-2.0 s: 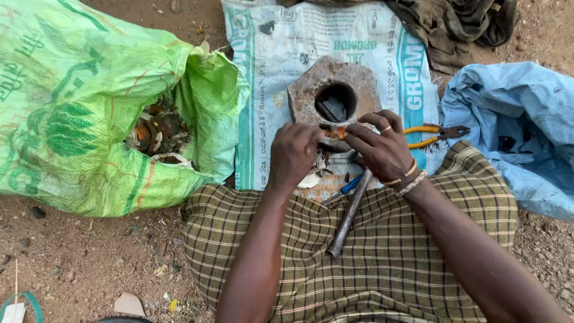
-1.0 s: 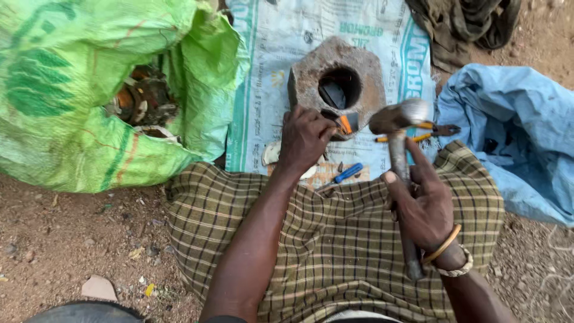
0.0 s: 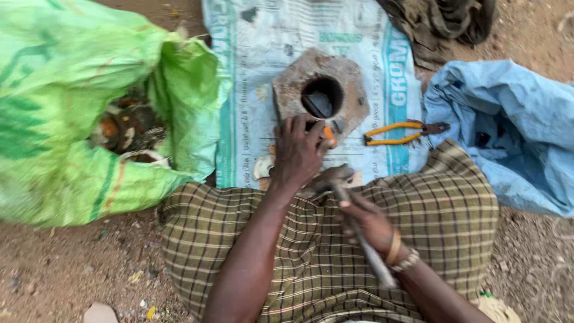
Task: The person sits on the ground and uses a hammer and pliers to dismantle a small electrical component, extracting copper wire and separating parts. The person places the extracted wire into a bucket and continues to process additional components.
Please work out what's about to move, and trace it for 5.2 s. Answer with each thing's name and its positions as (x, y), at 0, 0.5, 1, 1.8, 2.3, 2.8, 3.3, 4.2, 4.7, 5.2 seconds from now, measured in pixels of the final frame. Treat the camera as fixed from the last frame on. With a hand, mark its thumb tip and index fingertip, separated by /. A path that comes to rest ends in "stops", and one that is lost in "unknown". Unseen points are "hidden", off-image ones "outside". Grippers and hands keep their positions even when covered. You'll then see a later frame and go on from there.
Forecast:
copper wire coil with orange tape: (328, 133) (329, 137) (322, 139) (329, 145) (330, 148) (340, 146) (325, 148) (330, 144) (327, 146) (322, 148)
left hand: (330, 142)/(321, 123) (331, 142)/(332, 126) (327, 146)/(323, 136) (325, 143)/(325, 133) (318, 146)/(316, 142) (333, 150)/(330, 136) (321, 138)/(320, 136) (328, 145)/(328, 139) (320, 143)/(323, 141) (315, 137)/(319, 136)
right hand: (345, 206)/(341, 191) (371, 135)/(374, 136) (349, 129)/(354, 124) (461, 140)/(480, 123) (350, 144)/(350, 137) (339, 156)/(342, 136) (333, 162)/(334, 144) (343, 150)/(344, 142) (337, 155)/(336, 148) (333, 148)/(331, 143)

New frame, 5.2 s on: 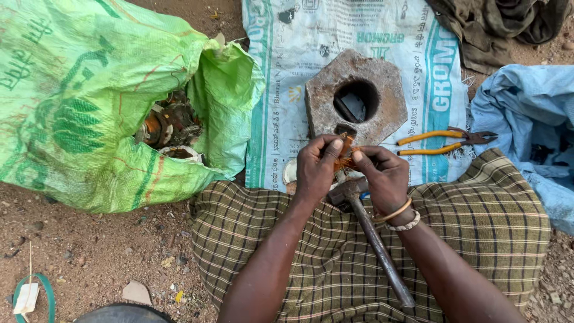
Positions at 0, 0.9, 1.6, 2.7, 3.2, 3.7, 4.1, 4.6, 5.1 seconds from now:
copper wire coil with orange tape: (345, 153) (364, 145) (355, 149) (366, 157) (363, 166) (360, 160) (365, 162) (352, 150) (357, 163)
left hand: (339, 141)/(343, 140) (352, 152)/(351, 140) (358, 149)/(354, 139) (361, 157)/(355, 154) (364, 154)/(358, 153) (351, 147)/(351, 155) (361, 158)/(356, 157) (345, 142)/(346, 147) (357, 163)/(355, 156)
right hand: (356, 153)/(355, 148) (377, 139)/(381, 135) (366, 151)/(367, 140) (371, 161)/(372, 152) (373, 159)/(373, 155) (367, 166)/(370, 153) (371, 161)/(375, 150) (358, 171)/(357, 170) (366, 159)/(365, 150)

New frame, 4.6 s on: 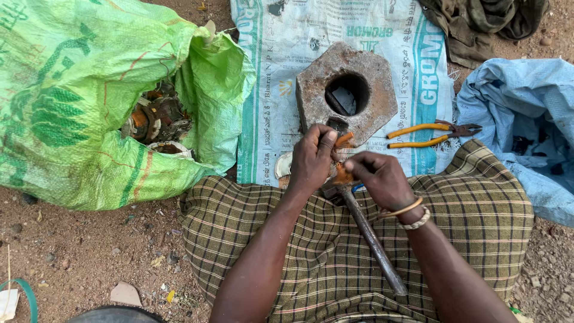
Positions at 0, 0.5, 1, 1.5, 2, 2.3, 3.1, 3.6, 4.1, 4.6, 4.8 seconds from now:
metal hammer: (365, 227) (365, 227) (365, 227) (365, 227) (363, 221) (400, 205) (384, 216) (361, 233) stops
copper wire coil with orange tape: (343, 144) (348, 156) (345, 155) (361, 139) (353, 132) (351, 132) (349, 136) (354, 153) (349, 155) (347, 159) (350, 164)
left hand: (336, 135)/(337, 140) (348, 156)/(345, 149) (342, 141)/(335, 146) (346, 147)/(350, 130) (355, 146)/(345, 123) (354, 150)/(345, 124) (351, 151)/(346, 127) (350, 148)/(352, 139) (351, 148)/(358, 141) (357, 155)/(355, 146) (357, 151)/(352, 146)
right hand: (349, 165)/(348, 163) (357, 152)/(356, 143) (353, 168)/(352, 148) (373, 139)/(374, 134) (345, 211)/(349, 203) (387, 206)/(396, 175) (371, 203)/(371, 180) (362, 169)/(369, 142) (387, 155)/(382, 146) (363, 162)/(364, 156) (359, 164)/(365, 152)

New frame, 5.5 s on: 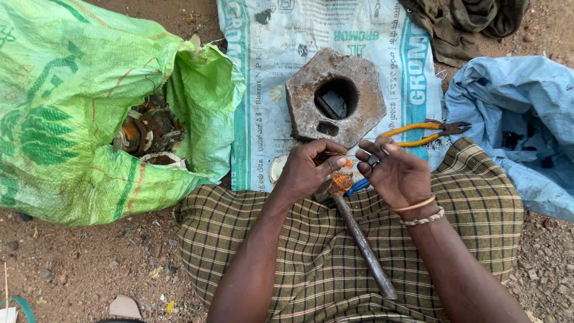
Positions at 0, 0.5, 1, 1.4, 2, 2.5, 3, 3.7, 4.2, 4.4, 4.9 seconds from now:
copper wire coil with orange tape: (342, 174) (345, 156) (340, 142) (327, 144) (331, 156) (305, 161) (266, 164) (284, 198) (296, 189) (299, 183) (255, 181)
small motor with white plastic housing: (279, 169) (279, 169) (279, 169) (279, 169) (279, 169) (279, 169) (306, 183) (326, 166) (334, 165) (337, 162) (341, 162)
left hand: (345, 161)/(345, 153) (340, 155)/(338, 149) (335, 141)/(330, 134) (331, 138)/(334, 139) (321, 132)/(323, 141) (292, 119)/(303, 125) (228, 121)/(242, 118) (311, 171)/(300, 159) (314, 146)/(314, 150) (298, 141)/(315, 163) (317, 177)/(316, 127)
right hand: (381, 153)/(376, 148) (461, 142)/(475, 128) (345, 153)/(348, 139) (338, 164)/(343, 155) (356, 149)/(357, 140) (464, 145)/(477, 125) (303, 194)/(311, 159) (325, 179)/(337, 139) (329, 170)/(348, 140) (329, 166)/(349, 135) (348, 179)/(365, 134)

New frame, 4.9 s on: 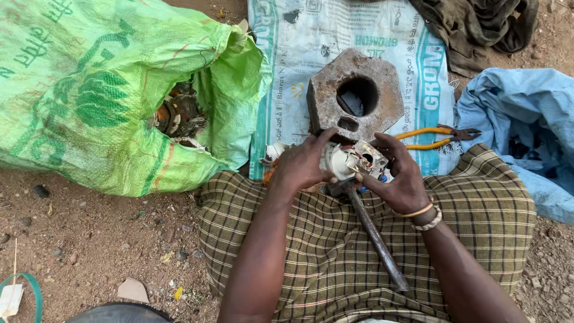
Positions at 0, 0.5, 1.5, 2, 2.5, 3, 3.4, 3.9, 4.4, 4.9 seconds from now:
copper wire coil with orange tape: (269, 175) (286, 172) (377, 182) (411, 178) (438, 112) hidden hidden hidden hidden hidden
small motor with white plastic housing: (353, 161) (313, 179) (313, 179) (313, 179) (313, 179) (313, 179) (313, 179) (313, 179) (313, 179) (320, 177)
left hand: (329, 175)/(331, 126) (256, 119)/(282, 137) (388, 176)/(388, 147) (334, 139)/(325, 112) (304, 127)/(305, 113) (289, 120)/(293, 110) (281, 119)/(284, 109) (287, 123)/(284, 115) (277, 114)/(275, 108) (315, 188)/(316, 153)
right hand: (361, 177)/(380, 135) (324, 210)/(333, 142) (399, 173)/(366, 164) (418, 148)/(401, 145) (432, 136)/(452, 106) (340, 53)/(334, 32) outside unknown

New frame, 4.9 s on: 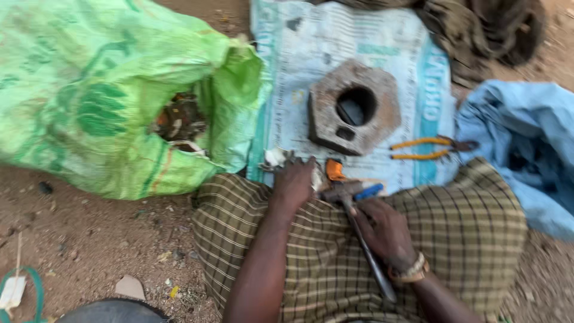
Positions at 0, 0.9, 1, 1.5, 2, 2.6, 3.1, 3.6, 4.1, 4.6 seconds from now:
small motor with white plastic housing: (314, 178) (247, 131) (248, 136) (251, 135) (273, 125) (285, 138) (290, 179) (295, 182) (283, 151) (293, 158)
small orange copper coil: (335, 170) (236, 110) (233, 116) (234, 118) (272, 108) (295, 117) (326, 172) (356, 196) hidden hidden
broken white plastic piece: (274, 159) (301, 187) (345, 146) hidden hidden hidden hidden hidden hidden hidden
left hand: (309, 189)/(311, 153) (237, 135)/(227, 111) (236, 137)/(228, 112) (241, 135)/(235, 115) (262, 126)/(258, 108) (266, 130)/(283, 117) (288, 161)/(312, 152) (303, 175)/(312, 158) (269, 135)/(289, 131) (281, 144)/(291, 128)
right hand: (354, 207)/(356, 200) (322, 191)/(311, 177) (394, 156)/(387, 137) (323, 185)/(302, 166) (318, 186)/(310, 173) (498, 157)/(511, 151) (318, 209)/(324, 157) (356, 172)/(352, 179) (336, 190)/(339, 188) (335, 162)/(326, 161)

